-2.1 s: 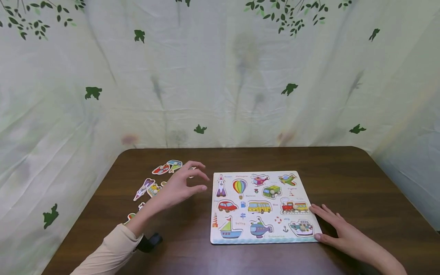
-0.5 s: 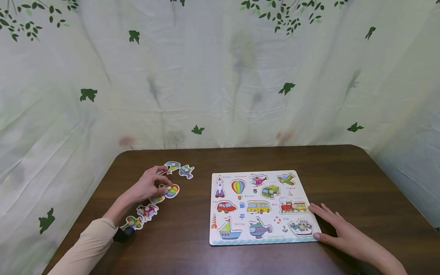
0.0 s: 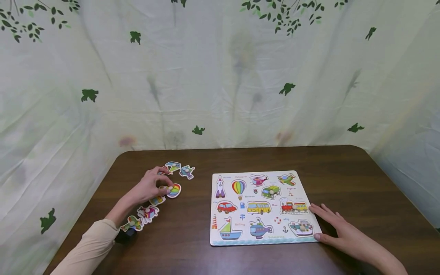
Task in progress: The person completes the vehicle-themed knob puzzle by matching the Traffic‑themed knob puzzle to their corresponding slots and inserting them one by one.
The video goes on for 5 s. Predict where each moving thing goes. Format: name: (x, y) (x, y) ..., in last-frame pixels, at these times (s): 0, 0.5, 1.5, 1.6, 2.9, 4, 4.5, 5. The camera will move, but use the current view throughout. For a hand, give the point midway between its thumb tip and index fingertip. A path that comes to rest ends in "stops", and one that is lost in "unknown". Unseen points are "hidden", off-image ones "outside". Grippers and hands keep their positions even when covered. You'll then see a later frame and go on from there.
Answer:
rainbow hot-air balloon puzzle piece: (173, 190) (179, 189) (197, 182) (200, 180) (235, 182) (239, 187) stops
left hand: (165, 189) (171, 188) (190, 183) (193, 182) (229, 183) (233, 189) stops

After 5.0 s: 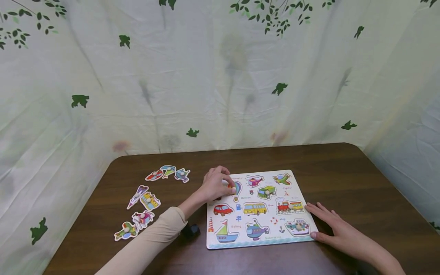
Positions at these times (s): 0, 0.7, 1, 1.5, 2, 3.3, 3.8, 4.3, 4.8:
yellow bus puzzle piece: (151, 201) (151, 201) (151, 201) (151, 201) (151, 201) (150, 201) (151, 197) (156, 193) (169, 193)
left hand: (229, 189) (228, 189) (222, 185) (190, 181) (157, 183) (144, 202) (146, 198) (151, 193) (163, 192)

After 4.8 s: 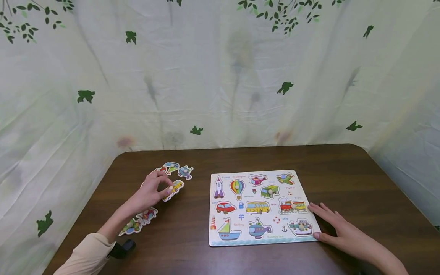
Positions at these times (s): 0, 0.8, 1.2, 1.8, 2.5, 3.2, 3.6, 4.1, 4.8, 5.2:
yellow bus puzzle piece: (173, 190) (192, 190) (204, 191) (222, 195) (243, 198) (258, 207) stops
left hand: (167, 189) (185, 189) (198, 191) (215, 195) (238, 198) (251, 206) (252, 207) (252, 206) (245, 202) (234, 203)

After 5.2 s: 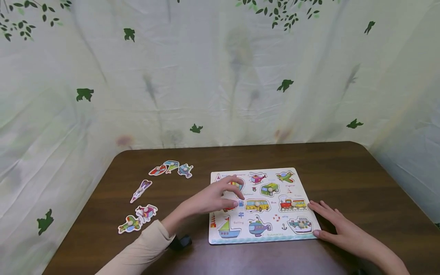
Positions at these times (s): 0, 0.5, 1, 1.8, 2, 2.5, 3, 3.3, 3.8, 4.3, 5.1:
pink helicopter puzzle piece: (146, 212) (146, 212) (146, 212) (146, 212) (146, 212) (147, 212) (149, 213) (150, 214) (157, 206) (168, 201) (193, 192)
left hand: (234, 202) (210, 205) (178, 210) (140, 212) (139, 213) (139, 211) (142, 211) (145, 212) (151, 206) (161, 202) (186, 193)

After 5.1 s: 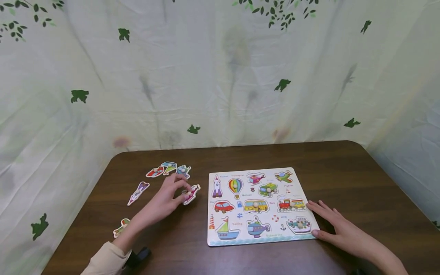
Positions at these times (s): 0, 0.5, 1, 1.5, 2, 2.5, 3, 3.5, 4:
pink helicopter puzzle piece: (190, 194) (209, 184) (222, 176) (235, 173) (248, 174) (254, 178) stops
left hand: (184, 195) (203, 185) (216, 176) (229, 172) (242, 173) (247, 175) (251, 178) (250, 175) (240, 171)

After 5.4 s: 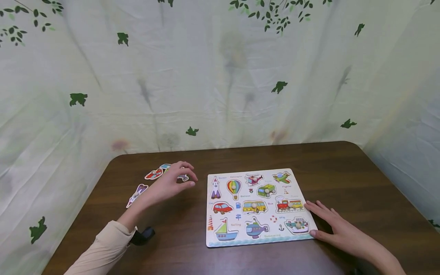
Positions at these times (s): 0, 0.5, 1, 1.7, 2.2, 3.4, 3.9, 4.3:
left hand: (189, 183) (161, 187) (138, 190) (134, 195) (132, 195) (135, 195) (135, 195) (138, 194)

